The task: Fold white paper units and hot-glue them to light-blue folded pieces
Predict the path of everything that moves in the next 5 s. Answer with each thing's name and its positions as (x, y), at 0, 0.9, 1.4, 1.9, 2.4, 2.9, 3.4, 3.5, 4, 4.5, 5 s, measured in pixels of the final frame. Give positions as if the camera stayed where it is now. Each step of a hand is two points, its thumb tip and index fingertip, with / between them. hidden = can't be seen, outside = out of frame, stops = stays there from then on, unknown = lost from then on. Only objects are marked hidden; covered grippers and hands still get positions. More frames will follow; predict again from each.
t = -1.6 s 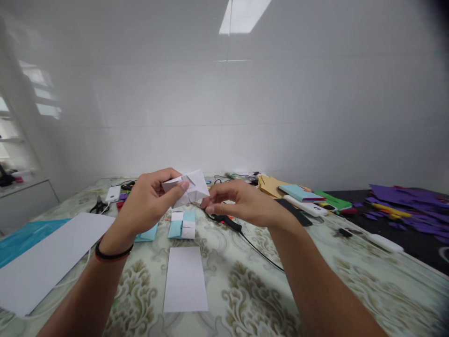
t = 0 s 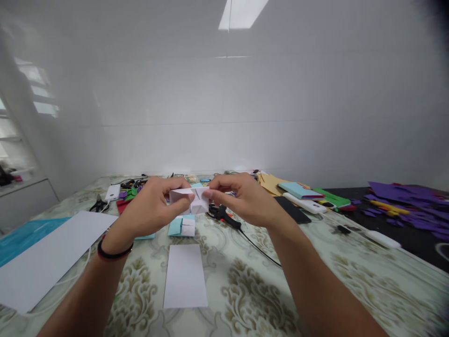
folded white paper unit: (194, 199) (193, 198) (190, 199) (191, 197) (192, 200) (193, 199) (196, 196) (197, 195) (200, 183) (200, 180) (197, 186)
left hand: (194, 196)/(190, 206) (194, 196)/(197, 198) (192, 196)/(196, 198) (193, 190)/(192, 194) (197, 202)/(193, 207) (196, 198)/(196, 200) (191, 189)/(191, 196) (192, 189)/(193, 189) (178, 171)/(181, 177) (161, 156)/(150, 187) (189, 182)/(186, 166)
right hand: (201, 193)/(207, 203) (201, 192)/(202, 196) (203, 196)/(205, 198) (202, 194)/(204, 195) (203, 205)/(203, 207) (209, 199)/(211, 202) (212, 189)/(215, 193) (212, 188)/(216, 193) (214, 179)/(216, 183) (213, 176)/(217, 181) (210, 181)/(213, 186)

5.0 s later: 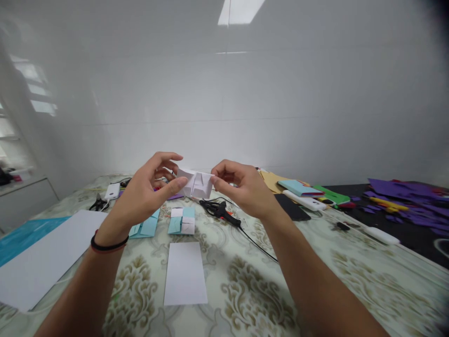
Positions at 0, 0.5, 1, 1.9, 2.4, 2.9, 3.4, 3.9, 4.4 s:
folded white paper unit: (196, 183) (195, 195) (195, 192) (203, 180) (198, 181) (198, 177) (192, 179) (182, 168) (175, 165)
black hot glue gun: (222, 213) (222, 213) (222, 213) (222, 213) (222, 213) (222, 213) (222, 213) (222, 211) (234, 182)
left hand: (188, 179)/(184, 163) (199, 196)/(190, 205) (195, 184)/(192, 180) (141, 145)/(139, 177) (167, 174)/(168, 175) (182, 174)/(186, 168) (193, 182)/(188, 189) (187, 174)/(182, 174) (189, 171)/(179, 168)
right hand: (209, 178)/(213, 184) (205, 189)/(209, 194) (206, 185)/(209, 189) (213, 174)/(215, 178) (210, 173)/(213, 177) (211, 170)/(213, 174) (209, 175)/(208, 184) (214, 204)/(212, 200) (230, 190)/(233, 189)

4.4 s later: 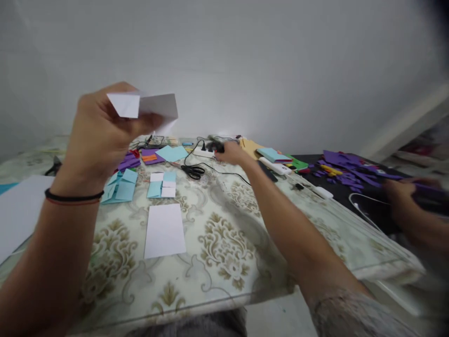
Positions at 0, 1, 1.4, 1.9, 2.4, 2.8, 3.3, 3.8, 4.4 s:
folded white paper unit: (145, 109) (234, 193) (245, 212) (178, 152) (146, 117) (152, 127) (156, 121) (158, 121) (161, 122)
black hot glue gun: (217, 145) (243, 83) outside (260, 17) (256, 123) (251, 149) (249, 156) (251, 155) (253, 155)
left hand: (166, 119)/(152, 115) (240, 203)/(242, 193) (247, 225)/(249, 218) (189, 158)/(184, 158) (156, 122)/(143, 136) (157, 134)/(150, 144) (154, 138)/(143, 148) (163, 134)/(153, 145) (156, 136)/(155, 144)

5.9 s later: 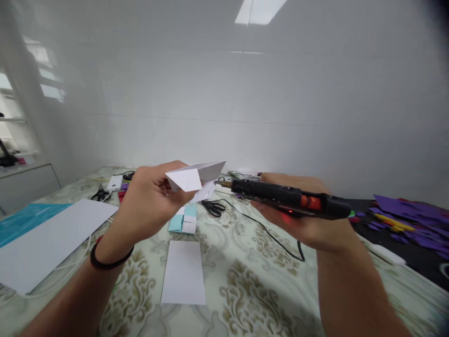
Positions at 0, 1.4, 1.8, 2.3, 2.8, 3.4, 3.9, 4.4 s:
black hot glue gun: (288, 198) (276, 203) (277, 203) (279, 205) (281, 205) (277, 205) (278, 202) (271, 201)
left hand: (194, 187)/(188, 196) (194, 187)/(193, 199) (193, 187)/(191, 201) (190, 184)/(190, 194) (189, 183)/(192, 188) (190, 181)/(191, 188) (192, 182)/(189, 194) (194, 181)/(183, 197)
right hand: (251, 202)/(275, 212) (245, 205)/(265, 215) (246, 207)/(271, 216) (247, 208)/(270, 217) (247, 209)/(271, 217) (246, 208)/(265, 216) (245, 205)/(264, 212) (243, 205)/(253, 209)

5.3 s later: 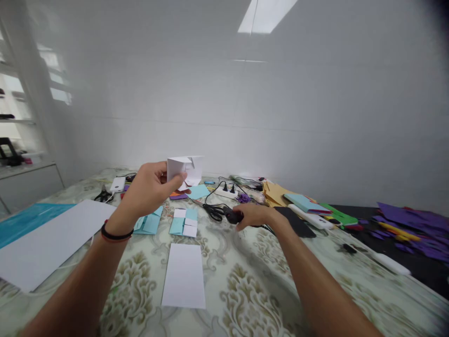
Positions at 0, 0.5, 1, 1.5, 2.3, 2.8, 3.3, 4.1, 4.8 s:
folded white paper unit: (185, 171) (199, 174) (200, 182) (207, 185) (204, 188) (205, 187) (205, 189) (199, 186) (199, 184)
black hot glue gun: (232, 215) (227, 237) stops
left hand: (185, 174)/(178, 185) (197, 179)/(192, 187) (196, 186)/(191, 196) (203, 191)/(200, 203) (212, 193)/(205, 200) (208, 193)/(198, 204) (212, 194)/(208, 200) (203, 188)/(196, 198) (204, 186)/(199, 192)
right hand: (234, 228)/(237, 222) (219, 189)/(218, 181) (210, 201)/(214, 190) (212, 198)/(219, 199) (211, 195)/(213, 194) (213, 193)/(218, 196) (212, 193)/(215, 197) (222, 181)/(222, 189) (210, 193)/(216, 203)

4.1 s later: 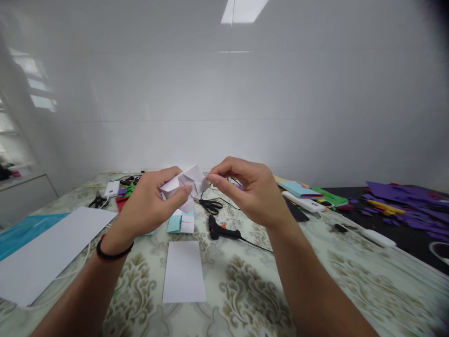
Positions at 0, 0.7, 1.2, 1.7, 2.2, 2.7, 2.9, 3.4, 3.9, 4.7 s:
folded white paper unit: (187, 183) (187, 181) (183, 179) (184, 179) (190, 186) (190, 188) (191, 186) (191, 185) (188, 184) (194, 248)
left hand: (191, 185)/(186, 196) (192, 182)/(188, 189) (189, 180)/(182, 189) (189, 180)/(183, 188) (197, 187)/(192, 195) (193, 186)/(190, 194) (197, 187)/(192, 194) (196, 188)/(189, 198) (195, 186)/(185, 198) (191, 244)/(187, 238)
right hand: (208, 176)/(209, 184) (198, 189)/(206, 198) (217, 171)/(226, 184) (206, 181)/(211, 183) (195, 188)/(200, 193) (201, 183)/(204, 189) (195, 190)/(202, 195) (200, 183)/(204, 191) (193, 193)/(203, 202) (224, 239)/(223, 229)

